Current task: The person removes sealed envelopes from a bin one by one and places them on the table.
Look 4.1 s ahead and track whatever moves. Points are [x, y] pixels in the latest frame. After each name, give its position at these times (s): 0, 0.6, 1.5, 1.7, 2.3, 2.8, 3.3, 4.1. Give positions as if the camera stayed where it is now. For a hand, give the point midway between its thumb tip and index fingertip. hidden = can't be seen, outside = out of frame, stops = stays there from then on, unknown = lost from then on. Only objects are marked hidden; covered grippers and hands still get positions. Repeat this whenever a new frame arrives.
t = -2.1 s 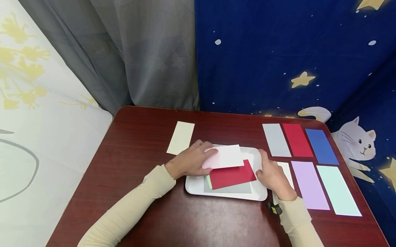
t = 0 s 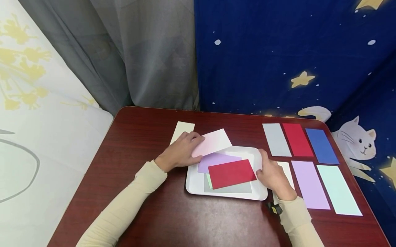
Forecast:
pink envelope: [210, 143] [205, 140] [197, 136] [195, 136] [189, 134] [182, 132] [172, 131] [161, 133]
left hand: [199, 147] [195, 144] [185, 140] [183, 140] [177, 138] [171, 138] [163, 137] [155, 139]

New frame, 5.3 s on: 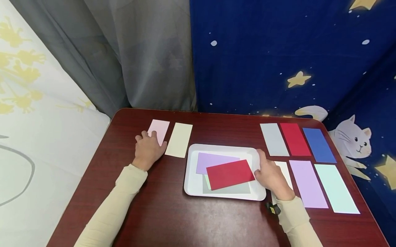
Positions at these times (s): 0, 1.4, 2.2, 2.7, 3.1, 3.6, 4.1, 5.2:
red envelope: [230, 174] [230, 174] [231, 174] [230, 174] [229, 172] [229, 167] [227, 163] [224, 157]
left hand: [154, 140] [214, 164] [224, 180] [223, 179] [221, 176] [218, 172] [216, 168] [213, 163]

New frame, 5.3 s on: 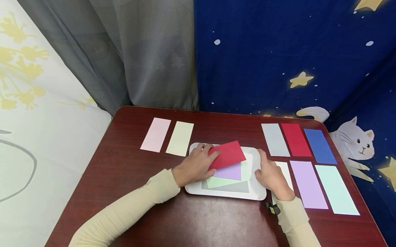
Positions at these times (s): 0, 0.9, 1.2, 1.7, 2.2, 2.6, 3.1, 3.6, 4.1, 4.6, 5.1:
red envelope: [224, 156] [217, 148] [216, 145] [211, 140] [204, 136] [196, 133] [186, 130] [174, 128] [163, 126] [154, 125] [147, 124]
left hand: [213, 161] [207, 153] [205, 151] [201, 146] [193, 142] [186, 139] [177, 136] [165, 134] [154, 132] [147, 131] [140, 132]

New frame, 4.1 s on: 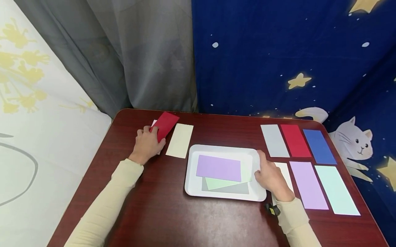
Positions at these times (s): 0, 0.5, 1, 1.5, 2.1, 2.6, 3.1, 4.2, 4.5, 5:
red envelope: [163, 128] [154, 127] [147, 126] [139, 128] [133, 131] stops
left hand: [154, 134] [147, 134] [140, 134] [134, 136] [128, 137] [131, 135] [154, 134] [208, 166] [209, 170] [209, 171]

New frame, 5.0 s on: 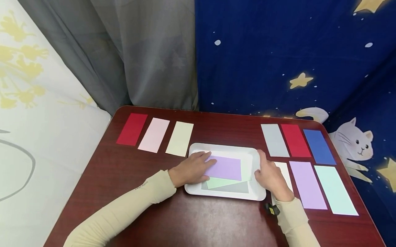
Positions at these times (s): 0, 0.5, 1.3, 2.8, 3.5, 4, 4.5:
lavender envelope: [219, 167] [220, 168] [221, 165] [218, 164] [210, 163] [201, 164] [188, 167]
left hand: [209, 170] [209, 170] [209, 168] [205, 168] [197, 170] [191, 170] [180, 173]

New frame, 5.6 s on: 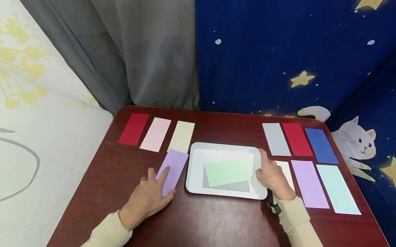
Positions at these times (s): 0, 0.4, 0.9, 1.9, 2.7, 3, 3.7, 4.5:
left hand: [167, 180] [168, 183] [169, 185] [169, 178] [198, 164] [207, 169] [217, 180] [214, 180]

